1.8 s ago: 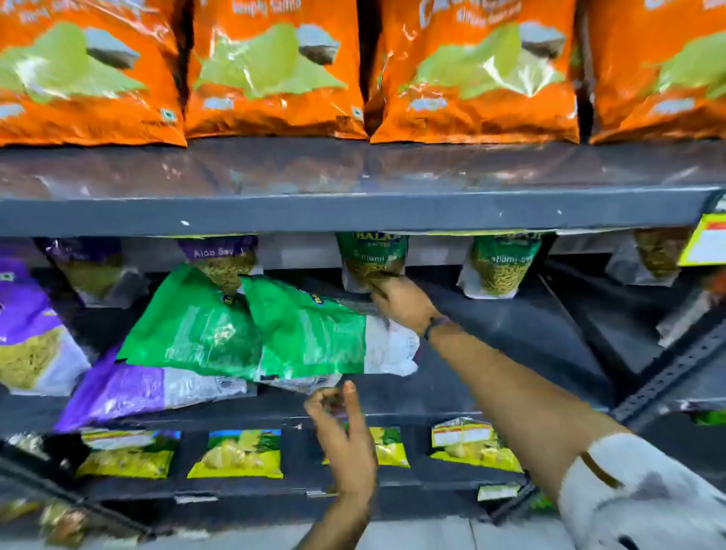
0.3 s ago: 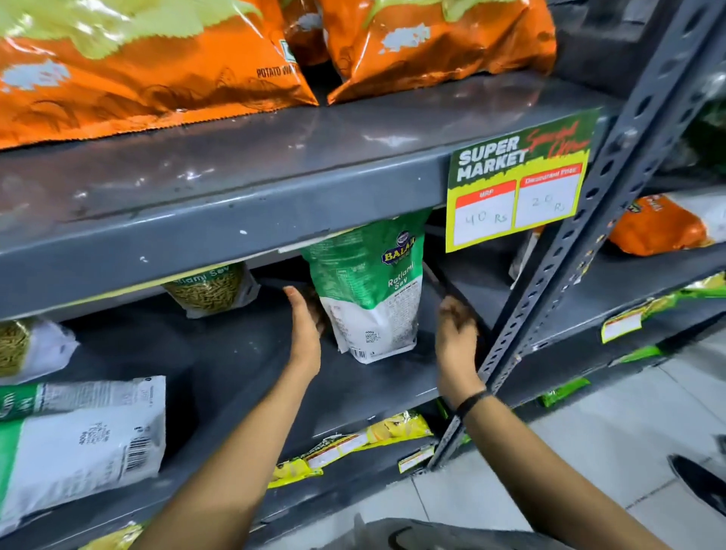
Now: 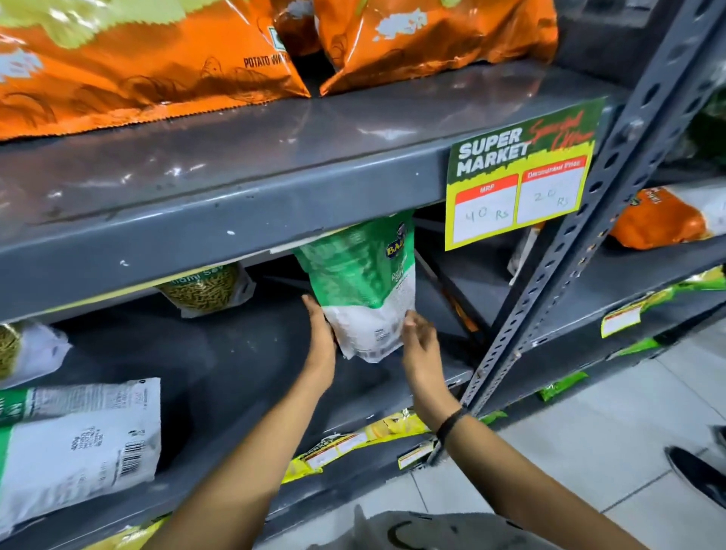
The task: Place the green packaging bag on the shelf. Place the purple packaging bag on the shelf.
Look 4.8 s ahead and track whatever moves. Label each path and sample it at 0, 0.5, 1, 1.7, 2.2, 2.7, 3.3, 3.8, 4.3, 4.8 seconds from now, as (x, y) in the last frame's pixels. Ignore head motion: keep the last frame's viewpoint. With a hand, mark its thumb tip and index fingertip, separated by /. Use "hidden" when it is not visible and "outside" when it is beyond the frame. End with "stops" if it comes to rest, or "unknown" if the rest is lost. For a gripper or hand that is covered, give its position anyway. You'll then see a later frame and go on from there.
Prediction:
green Balaji Ratlami Sev bag: (363, 286) (386, 290) (393, 272) stops
green Balaji Ratlami Sev bag: (68, 448) (68, 448) (68, 448) (68, 448) (111, 395) (242, 306) (217, 313) (224, 319) (223, 314) (225, 323)
left hand: (308, 292)/(343, 284) (323, 271)/(334, 267) (330, 298)/(349, 300) (46, 503)/(19, 529) (32, 490)/(37, 491) (142, 359)/(141, 359) (111, 379)/(177, 352) (117, 332)/(166, 320) (118, 409)/(173, 379) outside
right hand: (405, 320)/(401, 315) (436, 332)/(427, 333) (455, 282)/(431, 284) (120, 346)/(124, 348) (75, 373)/(94, 378) (247, 332)/(253, 324) (220, 381)/(235, 363) (241, 406)/(242, 397) (276, 349)/(270, 354) (30, 439)/(27, 427)

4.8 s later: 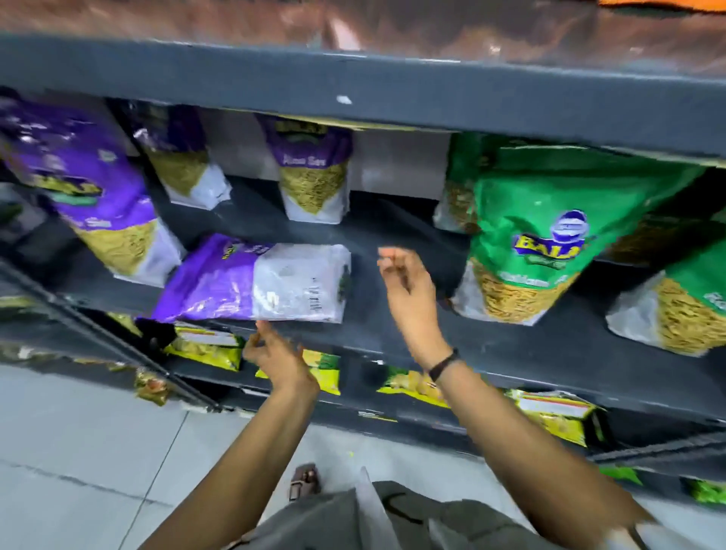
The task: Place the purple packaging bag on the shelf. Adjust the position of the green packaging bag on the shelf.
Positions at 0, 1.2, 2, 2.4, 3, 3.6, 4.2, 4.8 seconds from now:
purple Balaji Aloo Sev bag: (255, 282) (263, 197) (258, 200) (271, 208) (274, 200) stops
purple Balaji Aloo Sev bag: (91, 198) (91, 198) (91, 198) (91, 198) (91, 198) (91, 198) (102, 190) (76, 185)
left hand: (261, 317)/(269, 327) (220, 193)/(213, 203) (206, 219)/(255, 224) (232, 221)/(269, 228) (240, 269)/(256, 257) (138, 299)/(115, 285) (104, 270)/(116, 246) (109, 286)/(103, 277)
right hand: (384, 264)/(377, 254) (307, 237)/(316, 230) (287, 257)/(308, 253) (303, 264)/(301, 261) (338, 224)/(324, 230) (211, 282)/(202, 281) (137, 275)/(184, 254) (196, 268)/(229, 265)

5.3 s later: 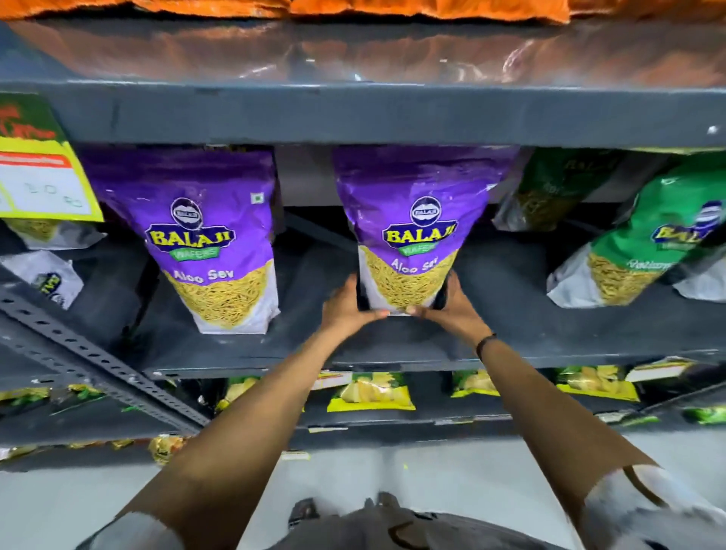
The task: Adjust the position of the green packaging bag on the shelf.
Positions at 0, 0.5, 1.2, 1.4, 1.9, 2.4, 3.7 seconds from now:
green Balaji Ratlami Sev bag: (706, 272) (706, 272) (706, 272) (706, 272) (706, 272) (706, 272) outside
green Balaji Ratlami Sev bag: (652, 236) (652, 236) (652, 236) (652, 236) (652, 236) (629, 232) (571, 250)
purple Balaji Aloo Sev bag: (414, 227) (410, 239) (409, 249) stops
left hand: (388, 314)/(360, 277) (388, 323)/(357, 288) (384, 336)/(348, 311) (442, 362)/(430, 340) (583, 318)/(549, 277) (566, 309)/(538, 283) outside/(676, 263)
right hand: (405, 311)/(429, 271) (407, 322)/(429, 281) (430, 317)/(463, 284) (508, 309)/(548, 297) (625, 302)/(650, 268) (611, 306)/(621, 271) outside

